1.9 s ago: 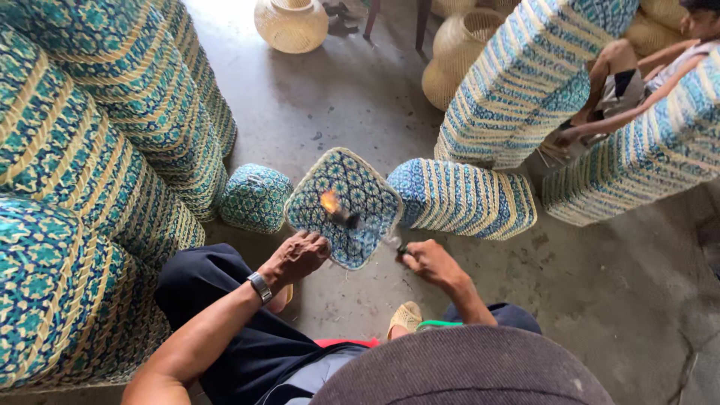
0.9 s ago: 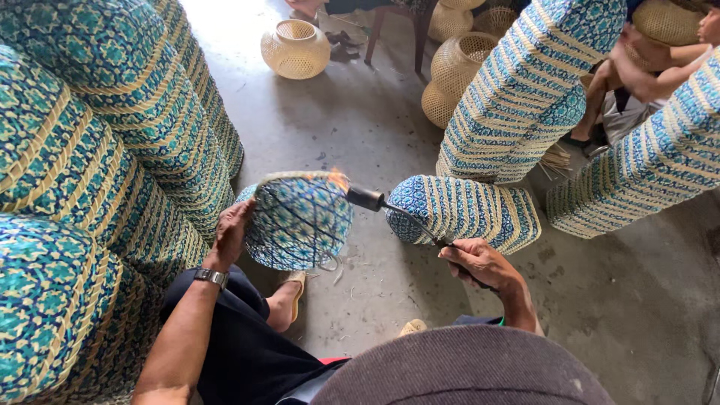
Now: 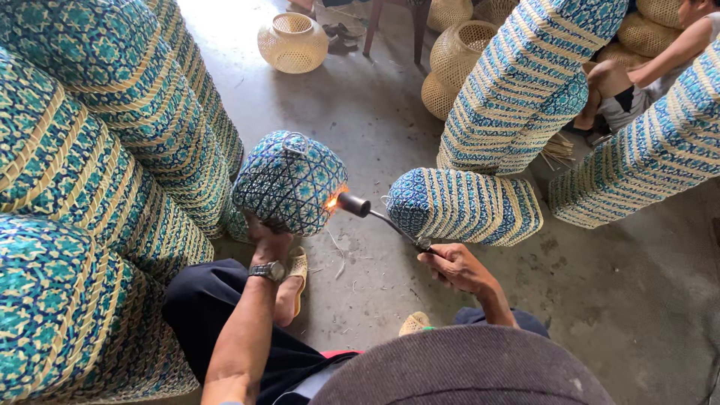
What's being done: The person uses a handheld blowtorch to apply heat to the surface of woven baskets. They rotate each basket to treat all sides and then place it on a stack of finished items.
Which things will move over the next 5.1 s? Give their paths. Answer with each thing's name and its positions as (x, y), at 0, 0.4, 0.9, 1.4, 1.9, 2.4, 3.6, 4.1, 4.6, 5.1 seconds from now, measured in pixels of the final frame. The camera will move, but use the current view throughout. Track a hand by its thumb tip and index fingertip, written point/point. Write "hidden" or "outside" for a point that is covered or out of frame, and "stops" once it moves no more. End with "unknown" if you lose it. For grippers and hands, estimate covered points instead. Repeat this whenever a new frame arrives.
handheld gas blowtorch: (394, 226) (393, 216) (394, 210) (400, 224) (379, 215) (399, 223) (386, 236) (403, 214) (412, 175) (387, 173)
blue patterned woven basket: (289, 183) (281, 181) (294, 197) (282, 185) (302, 198) (294, 188) (287, 182) (295, 198) (292, 172) (310, 179)
left hand: (246, 205)/(267, 196) (230, 192)/(249, 184) (256, 181)/(254, 202) (228, 188)/(244, 199) (269, 205)/(284, 209) (250, 191)/(263, 192) (252, 199)/(261, 194) (257, 211)/(264, 206) (253, 191)/(255, 186) (284, 174)/(282, 171)
right hand: (424, 260)/(431, 273) (434, 250)/(441, 265) (428, 244)/(435, 260) (433, 251)/(441, 266) (412, 252)/(417, 264) (436, 253)/(446, 270) (422, 261)/(430, 274) (433, 243)/(439, 259) (433, 209)/(434, 226) (412, 200)/(416, 214)

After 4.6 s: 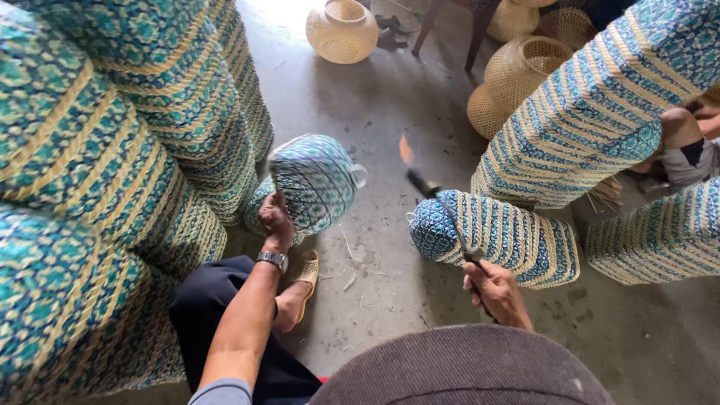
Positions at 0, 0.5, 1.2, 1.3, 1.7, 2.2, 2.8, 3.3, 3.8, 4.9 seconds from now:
handheld gas blowtorch: (450, 219) (422, 213) (441, 224) (436, 220) (442, 234) (456, 215) (430, 234) (376, 276) (391, 269) (455, 236)
blue patterned woven basket: (312, 182) (354, 195) (361, 236) (377, 256) (382, 286) (408, 296) (383, 312) (323, 232) (298, 216) (301, 214)
left hand: (267, 197)/(270, 192) (305, 193)/(303, 187) (316, 245)/(322, 239) (323, 259)/(327, 253) (359, 280)/(360, 267) (381, 294)/(366, 259) (316, 267)/(314, 275) (301, 253)/(297, 245) (288, 240)/(286, 233) (290, 229)/(279, 218)
right hand: (468, 264)/(465, 282) (446, 250)/(448, 265) (464, 269)/(468, 282) (450, 263)/(452, 266) (414, 270)/(433, 273) (439, 265)/(447, 272) (438, 291)/(440, 298) (393, 311)/(399, 318) (413, 309)/(424, 324) (462, 273)/(458, 286)

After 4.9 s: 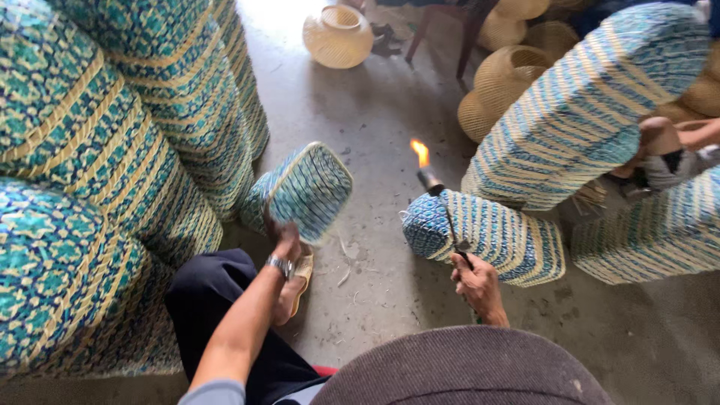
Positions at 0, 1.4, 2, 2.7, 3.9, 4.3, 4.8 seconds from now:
handheld gas blowtorch: (449, 222) (419, 204) (417, 205) (411, 206) (443, 196) (437, 190) (452, 193)
blue patterned woven basket: (308, 194) (280, 185) (282, 182) stops
left hand: (294, 217)/(284, 207) (273, 178)/(270, 181) (284, 165)/(281, 174) (283, 166)/(274, 174) (415, 302)/(412, 297) (465, 319)/(461, 312) (467, 343)/(460, 342)
right hand: (455, 255)/(452, 267) (427, 237)/(430, 248) (424, 237)/(427, 247) (422, 237)/(426, 246) (439, 226)/(449, 228) (436, 231)/(444, 235) (446, 235)/(453, 241)

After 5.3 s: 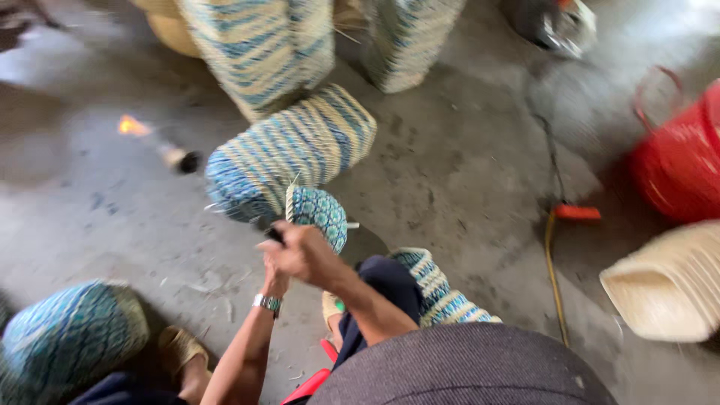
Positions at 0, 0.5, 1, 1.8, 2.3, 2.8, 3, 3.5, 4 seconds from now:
handheld gas blowtorch: (228, 199) (213, 256) (185, 284) (178, 279) (169, 277) (196, 270) (205, 266) (207, 273) (211, 281)
teal patterned woven basket: (316, 218) (105, 304) (47, 365) (68, 353) (73, 346) (42, 360) (23, 359) (18, 321) outside
left hand: (296, 239)/(299, 243) (68, 300)/(77, 306) outside/(0, 359) outside outside outside outside outside outside
right hand: (265, 247)/(271, 235) (270, 282)/(280, 286) (246, 306)/(272, 304) (246, 304)/(272, 302) (258, 297)/(277, 294) (280, 280)/(305, 279) (287, 279)/(316, 276) (289, 289)/(321, 288) (286, 300)/(292, 303)

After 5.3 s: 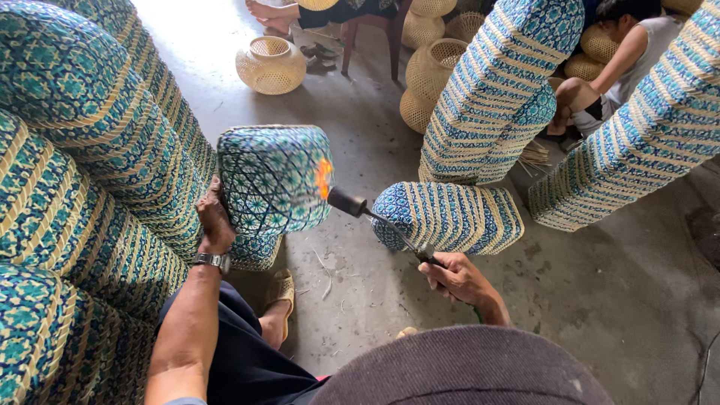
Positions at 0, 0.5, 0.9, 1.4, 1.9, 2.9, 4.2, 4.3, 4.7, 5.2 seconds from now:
handheld gas blowtorch: (389, 226) (381, 220) (379, 225) (369, 215) (368, 228) (388, 240) (388, 217) (387, 218) (392, 209) (378, 192)
teal patterned woven basket: (274, 180) (281, 205) (275, 192) (297, 206) (294, 205) (278, 196) (269, 166) (274, 170) (288, 186) (312, 207)
left hand: (212, 180)/(226, 179) (232, 181)/(232, 204) (225, 184)/(234, 205) (267, 215)/(277, 216) (278, 216)/(285, 210) (233, 216)/(241, 206) (277, 227)/(284, 215) (278, 232)/(285, 220) (283, 250)/(291, 237) (301, 267)/(307, 260)
right hand: (424, 264)/(434, 278) (419, 255)/(431, 270) (415, 260)/(428, 274) (399, 252)/(408, 264) (393, 263)/(408, 275) (418, 271)/(427, 285) (413, 253)/(426, 266) (413, 252)/(426, 266) (417, 240)/(430, 254) (401, 224)/(418, 234)

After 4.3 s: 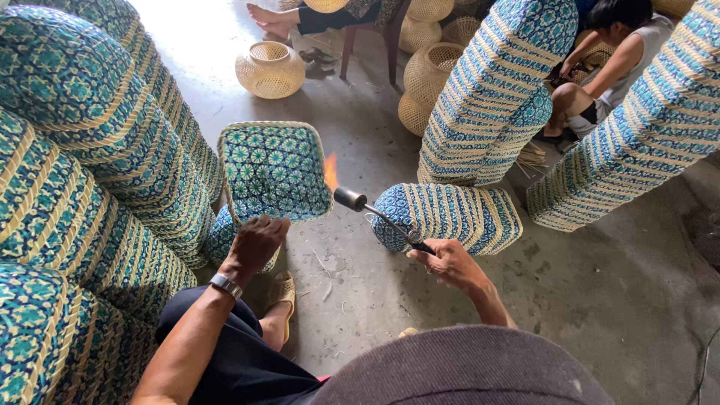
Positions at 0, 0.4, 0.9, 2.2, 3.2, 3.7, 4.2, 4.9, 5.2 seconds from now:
handheld gas blowtorch: (386, 219) (391, 210) (378, 194) (420, 198) (336, 260) (341, 226) (330, 233) (371, 222) (361, 219)
teal patterned woven basket: (274, 172) (288, 188) (312, 209) (361, 276) (324, 233) (316, 233) (309, 228) (298, 220) (297, 215)
left hand: (278, 234)/(285, 222) (283, 252)/(291, 238) (301, 269)/(307, 262) (321, 256)/(299, 236) (288, 263)/(291, 256) (286, 261)/(288, 258) (284, 266)/(286, 258) (266, 258)/(266, 249) (274, 262)/(274, 252)
right hand: (412, 253)/(425, 266) (416, 241)/(429, 255) (400, 225)/(417, 235) (410, 240)/(415, 244) (361, 286)/(375, 296) (363, 260)/(373, 269) (359, 264)/(369, 276) (396, 256)/(406, 273) (382, 257)/(388, 265)

